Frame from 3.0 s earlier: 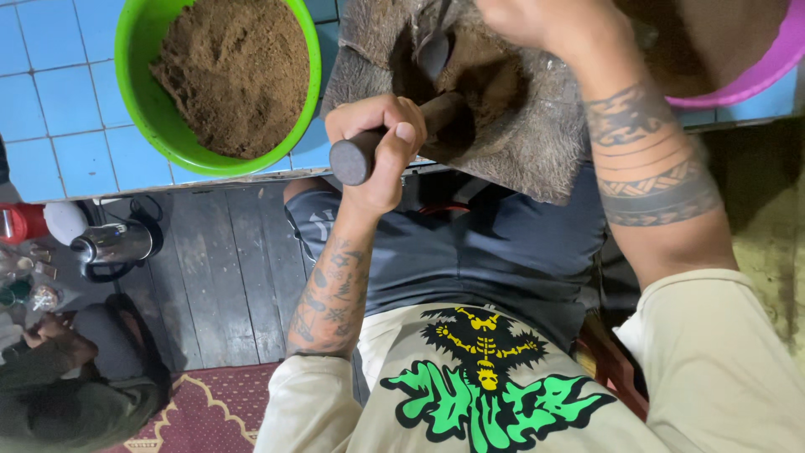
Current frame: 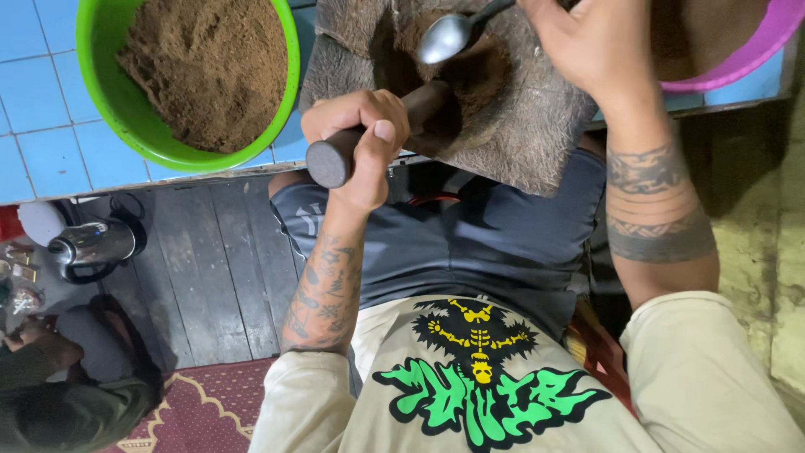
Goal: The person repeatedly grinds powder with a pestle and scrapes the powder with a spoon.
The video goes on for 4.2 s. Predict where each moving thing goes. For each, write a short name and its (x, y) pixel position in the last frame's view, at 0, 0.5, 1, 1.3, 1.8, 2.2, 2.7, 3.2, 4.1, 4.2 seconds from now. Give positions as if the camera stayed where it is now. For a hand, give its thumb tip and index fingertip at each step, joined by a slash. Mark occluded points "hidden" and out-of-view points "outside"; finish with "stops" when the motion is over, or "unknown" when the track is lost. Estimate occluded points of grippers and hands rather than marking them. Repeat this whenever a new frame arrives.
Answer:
dark pestle: (380, 126) (378, 127) (377, 127) (375, 125) (376, 125) (377, 127) (377, 125) (377, 128) (376, 65) (397, 62)
metal spoon: hidden hidden (494, 29) (504, 35) (518, 43) (509, 33) (520, 68) (519, 62) (528, 34) (533, 30)
left hand: (392, 118)/(377, 149) (389, 121)/(376, 152) (390, 121)/(378, 152) (388, 120)/(377, 151) (389, 120)/(378, 151) (389, 121)/(377, 152) (388, 119)/(377, 149) (387, 122)/(378, 152) (391, 15)/(389, 71) outside/(373, 46)

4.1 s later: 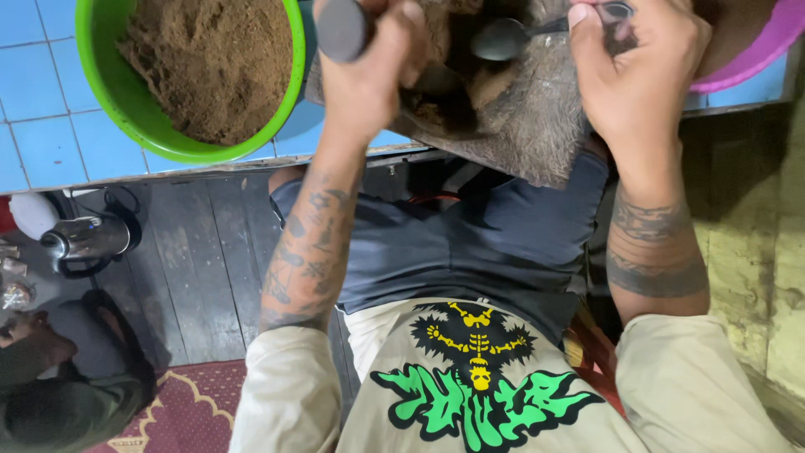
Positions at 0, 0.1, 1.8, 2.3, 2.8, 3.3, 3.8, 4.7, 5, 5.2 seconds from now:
dark pestle: (390, 53) (411, 51) (390, 118) (437, 134) (440, 136) (452, 124) (490, 109) (426, 107) (446, 112) (426, 128)
metal spoon: (543, 28) (549, 24) outside (511, 3) (515, 14) (519, 26) (533, 14) outside outside outside
left hand: outside/(403, 59) outside/(386, 34) (405, 105)/(389, 142) (477, 171)/(454, 191) (479, 167)/(453, 198) (496, 143)/(459, 171) (540, 137)/(487, 165) (459, 103)/(429, 147) (489, 122)/(454, 152) (464, 120)/(426, 161)
right hand: (590, 4)/(624, 47) outside/(625, 52) outside unknown

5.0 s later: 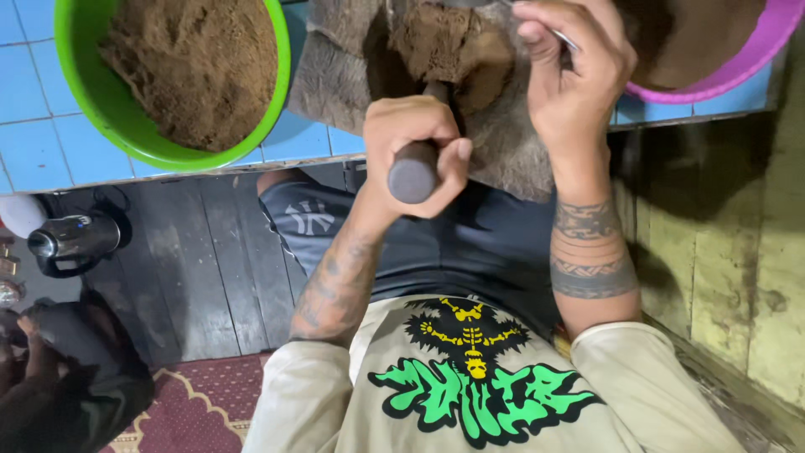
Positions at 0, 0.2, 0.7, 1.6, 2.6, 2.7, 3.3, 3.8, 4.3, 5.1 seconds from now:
dark pestle: (424, 132) (402, 150) (403, 172) (411, 163) (407, 177) (405, 155) (363, 133) (369, 129) (382, 152) (403, 146)
metal spoon: (518, 10) (519, 17) (524, 36) (477, 55) (462, 68) (480, 47) (484, 21) (473, 38) (504, 48) (468, 31)
left hand: (465, 144)/(432, 171) (439, 145)/(404, 181) (443, 185)/(419, 219) (454, 156)/(418, 195) (456, 188)/(419, 217) (448, 159)/(418, 191) (408, 112)/(390, 143) (386, 95)/(369, 151) (425, 131)/(386, 182) (436, 140)/(406, 170)
right hand: (530, 21)/(520, 11) (546, 28)/(524, 20) (515, 38)/(486, 34) (495, 43)/(486, 58) (475, 48)/(473, 59) (499, 50)/(489, 54) (500, 24)/(491, 28) (481, 30)/(474, 39) (499, 31)/(491, 46) (480, 40)/(468, 40)

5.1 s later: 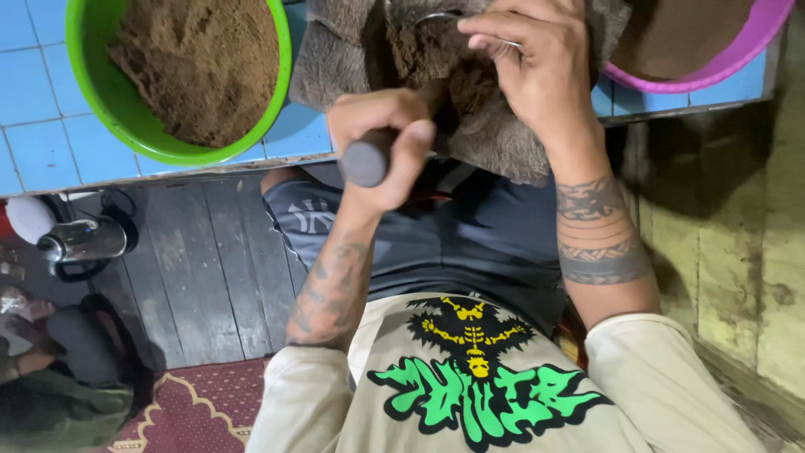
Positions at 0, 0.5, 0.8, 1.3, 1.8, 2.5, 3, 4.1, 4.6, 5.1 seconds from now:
dark pestle: (398, 126) (384, 127) (384, 129) (425, 126) (415, 121) (424, 147) (426, 158) (396, 137) (387, 126) (398, 133)
metal spoon: (460, 19) (475, 38) (461, 21) outside (485, 3) (469, 37) (442, 50) (465, 38) (480, 28) (472, 28)
left hand: (429, 117)/(402, 150) (410, 111)/(385, 156) (414, 152)/(392, 186) (473, 153)/(441, 183) (463, 126)/(428, 158) (480, 171)/(432, 208) (487, 179)/(441, 210) (444, 145)/(406, 182) (420, 129)/(385, 170) (442, 141)/(410, 182)
right hand: (472, 26)/(461, 28) (522, 30)/(486, 35) (471, 39)/(461, 32) (500, 2)/(485, 8) (497, 10)/(484, 17) (476, 31)/(476, 55) (447, 49)/(447, 61) (485, 27)/(473, 40) (500, 12)/(484, 27) (491, 23)/(474, 34)

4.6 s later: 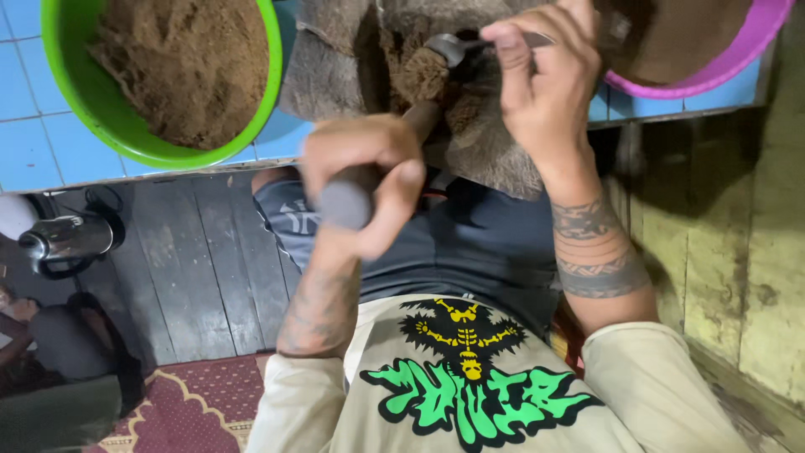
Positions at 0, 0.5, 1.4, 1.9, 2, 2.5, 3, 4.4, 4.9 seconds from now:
dark pestle: (386, 155) (398, 162) (378, 205) (390, 199) (396, 178) (398, 195) (413, 201) (417, 172) (388, 165)
metal spoon: (481, 44) (472, 45) (453, 63) (465, 56) (459, 58) (468, 55) (464, 73) (460, 48) (447, 64)
left hand: (421, 161)/(383, 196) (443, 172)/(409, 209) (443, 225)/(399, 271) (447, 225)/(401, 270) (446, 194)/(403, 235) (459, 223)/(415, 260) (470, 225)/(421, 254) (473, 194)/(423, 229) (419, 167)/(382, 207)
right hand: (501, 31)/(484, 41) (493, 42)/(474, 48) (459, 54)/(461, 67) (466, 46)/(464, 67) (475, 50)/(464, 62) (483, 41)/(473, 55) (477, 59)/(467, 71) (465, 42)/(464, 52) (460, 63)/(449, 58)

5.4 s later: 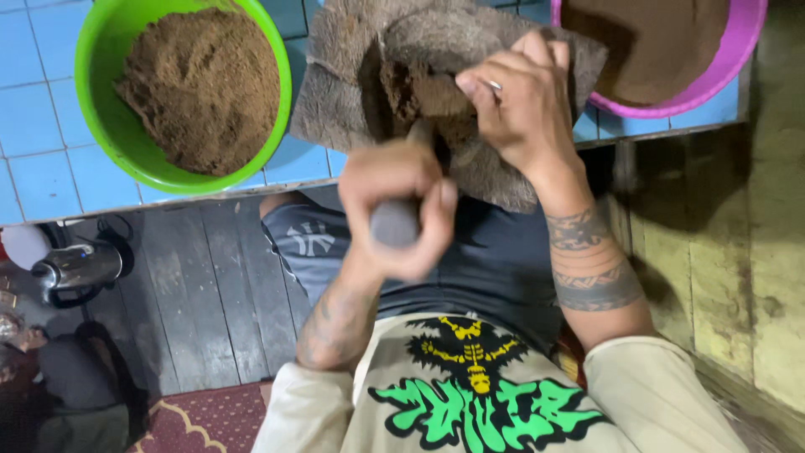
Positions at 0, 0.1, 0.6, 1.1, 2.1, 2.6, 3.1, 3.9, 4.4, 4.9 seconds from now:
dark pestle: (409, 172) (403, 200) (381, 194) (406, 176) (394, 163) (404, 164) (403, 167) (430, 166) (412, 144) (401, 149)
metal spoon: (460, 81) (454, 74) (455, 77) (435, 87) (480, 42) (466, 67) (473, 61) (474, 80) (463, 74) (467, 47)
left hand: (453, 180)/(419, 215) (455, 232)/(420, 263) (421, 221)/(394, 251) (436, 198)/(416, 229) (435, 176)/(408, 212) (460, 172)/(420, 196) (459, 183)/(417, 213) (475, 172)/(427, 208) (450, 142)/(407, 177) (424, 153)/(392, 183)
right hand: (462, 74)/(461, 83) (460, 79)/(461, 97) (461, 80)/(461, 93) (444, 103)/(436, 99) (488, 60)/(481, 58) (469, 74)/(462, 67) (479, 72)/(468, 67) (483, 70)/(474, 81) (467, 78)/(452, 76) (472, 59)/(465, 61)

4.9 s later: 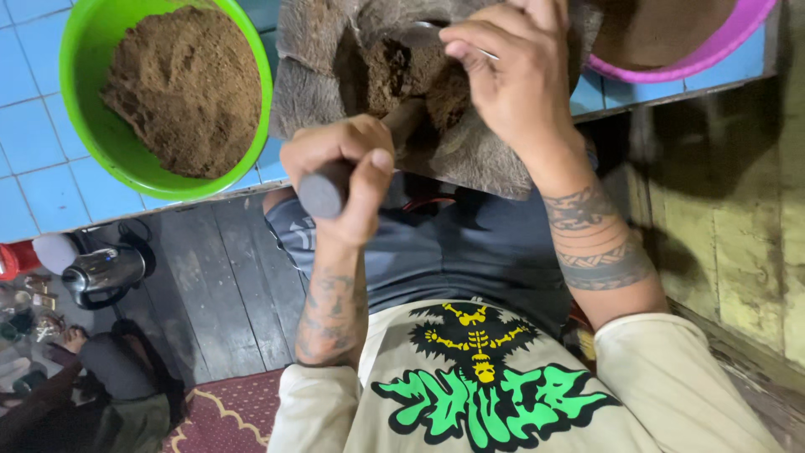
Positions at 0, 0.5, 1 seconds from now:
dark pestle: (366, 151) (389, 151) (389, 149)
metal spoon: (444, 33) (426, 47) (466, 30)
left hand: (388, 154)/(362, 186) (427, 159)/(390, 189) (426, 144)/(394, 179)
right hand: (448, 46)/(445, 47) (440, 59)/(426, 59) (461, 48)/(457, 47)

